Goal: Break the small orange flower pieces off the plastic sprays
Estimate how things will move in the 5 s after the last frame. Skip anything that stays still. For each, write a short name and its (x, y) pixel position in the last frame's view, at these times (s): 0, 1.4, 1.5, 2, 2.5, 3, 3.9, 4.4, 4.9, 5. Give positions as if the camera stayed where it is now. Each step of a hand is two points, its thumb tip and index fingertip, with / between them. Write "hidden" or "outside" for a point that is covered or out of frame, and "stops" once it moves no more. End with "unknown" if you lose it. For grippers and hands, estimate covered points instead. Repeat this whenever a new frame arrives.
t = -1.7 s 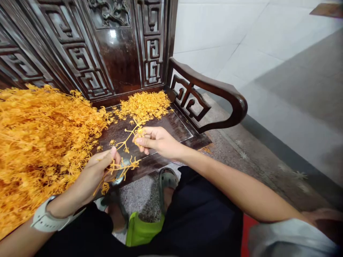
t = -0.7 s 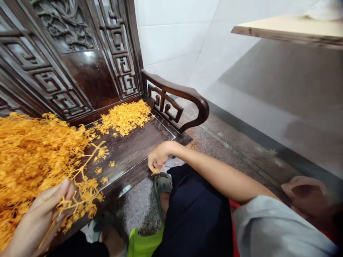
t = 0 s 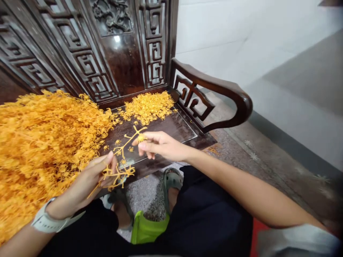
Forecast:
orange plastic flower spray: (121, 157) (112, 154) (127, 147) (185, 151) (278, 163) hidden hidden hidden hidden hidden
left hand: (116, 154)/(113, 173) (114, 151)/(115, 161) (136, 149)/(137, 155) (168, 165)/(182, 144) (172, 164)/(173, 160) (116, 170)/(118, 157) (79, 135)/(90, 130) (84, 158)/(89, 151) (104, 187)/(108, 182) (104, 192)/(108, 184)
right hand: (137, 147)/(138, 148) (142, 141)/(140, 137) (144, 134)/(141, 128) (245, 116)/(241, 130) (319, 161)/(317, 165) (227, 150)/(227, 148) (139, 162)/(142, 158) (120, 166)/(120, 150) (112, 152)/(115, 150) (110, 152)/(114, 149)

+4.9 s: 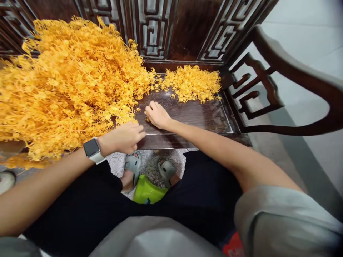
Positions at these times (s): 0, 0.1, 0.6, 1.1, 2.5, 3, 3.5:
left hand: (135, 141)/(138, 139) (132, 145)/(136, 141) (126, 139)/(129, 144) (127, 125)/(129, 129) (131, 123)/(128, 123) (132, 102)/(128, 89) (126, 91)/(117, 81)
right hand: (145, 113)/(146, 113) (143, 113)/(145, 112) (136, 113)/(139, 111) (136, 110)/(136, 109) (128, 115)/(133, 118) (135, 77)/(138, 79) (133, 90)/(144, 88)

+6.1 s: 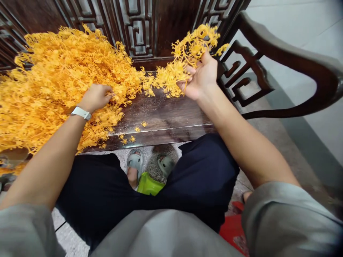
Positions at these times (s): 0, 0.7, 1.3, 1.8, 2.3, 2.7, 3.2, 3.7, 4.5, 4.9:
orange plastic flower spray: (194, 49) (157, 76) (158, 82) (160, 80) (162, 79) (160, 92) (160, 89) (157, 91) (148, 93) (145, 109)
left hand: (117, 96)/(114, 96) (157, 79)/(150, 60) (148, 49)/(151, 70) (148, 49)/(154, 66) (159, 72)/(164, 65) (143, 72)/(148, 78) (143, 63)/(155, 69) (157, 90)/(153, 92) (158, 74)/(157, 79) (172, 90)/(159, 100)
right hand: (192, 38)/(186, 63) (160, 64)/(172, 68) (157, 78)/(169, 80) (161, 66)/(172, 70) (158, 67)/(169, 74) (164, 83)/(174, 75) (164, 77)/(177, 72) (178, 49)/(167, 69) (166, 57)/(161, 77) (156, 79)/(160, 76)

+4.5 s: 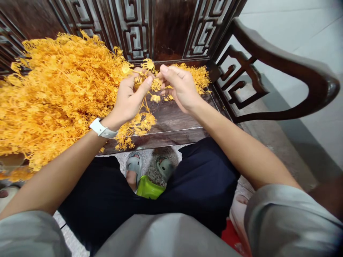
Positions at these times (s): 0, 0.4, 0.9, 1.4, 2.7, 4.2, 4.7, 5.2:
orange plastic flower spray: (145, 99) (142, 115) (144, 126) (137, 121) (131, 121) (132, 120) (133, 125) (135, 125)
left hand: (154, 81)/(153, 85) (168, 96)/(156, 105) (168, 112)/(154, 120) (161, 101)/(152, 111) (153, 98)/(148, 101) (160, 105)/(156, 99) (159, 106)/(151, 116) (172, 117)/(160, 128)
right hand: (161, 64)/(158, 82) (151, 86)/(156, 82) (173, 114)/(174, 114) (158, 83)/(155, 98) (191, 77)/(187, 84) (163, 87)/(166, 92) (149, 105)/(157, 104) (182, 67)/(189, 78)

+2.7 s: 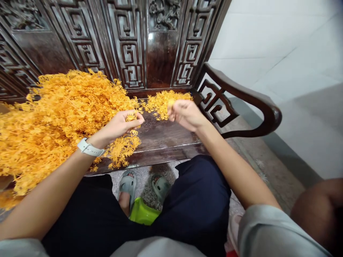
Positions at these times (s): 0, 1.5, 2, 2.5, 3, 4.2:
orange plastic flower spray: (126, 139) (127, 139) (127, 143) (128, 144) (120, 145) (124, 138)
left hand: (145, 120)/(141, 122) (150, 126)/(148, 120) (150, 126)/(144, 135) (160, 137)/(151, 145) (147, 127)/(138, 133) (143, 113)/(144, 116)
right hand: (173, 107)/(171, 111) (152, 113)/(156, 116) (141, 127)/(148, 126) (168, 97)/(174, 104) (176, 103)/(174, 110) (153, 132)/(156, 134)

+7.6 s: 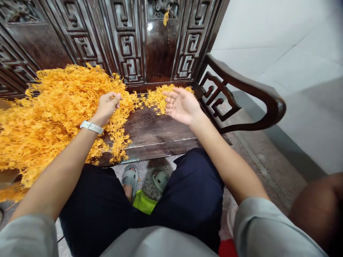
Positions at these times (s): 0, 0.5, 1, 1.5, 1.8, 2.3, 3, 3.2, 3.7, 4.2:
orange plastic flower spray: (119, 125) (134, 122) (114, 117) (119, 113) (123, 118) (119, 114) (123, 113) (126, 122) (88, 109) (118, 110)
small orange flower piece: hidden (143, 111) (126, 182) hidden hidden hidden hidden hidden hidden hidden
small orange flower piece: hidden hidden hidden hidden (129, 119) (127, 164) hidden hidden hidden hidden
small orange flower piece: hidden hidden hidden hidden hidden hidden hidden (133, 122) (152, 173) hidden
left hand: (124, 91)/(121, 99) (145, 103)/(141, 107) (114, 84)/(107, 91) (118, 84)/(118, 91) (128, 89)/(127, 96) (120, 82)/(119, 90) (123, 80)/(123, 89) (133, 86)/(131, 96) (81, 74)/(90, 88) (116, 80)/(117, 93)
right hand: (170, 81)/(165, 91) (140, 110)/(146, 118) (140, 179)/(146, 180) (149, 96)/(151, 98) (127, 118)/(132, 115) (121, 157)/(129, 168) (130, 116)/(133, 110) (129, 121)/(136, 121) (145, 175)/(146, 169) (128, 122)/(130, 118)

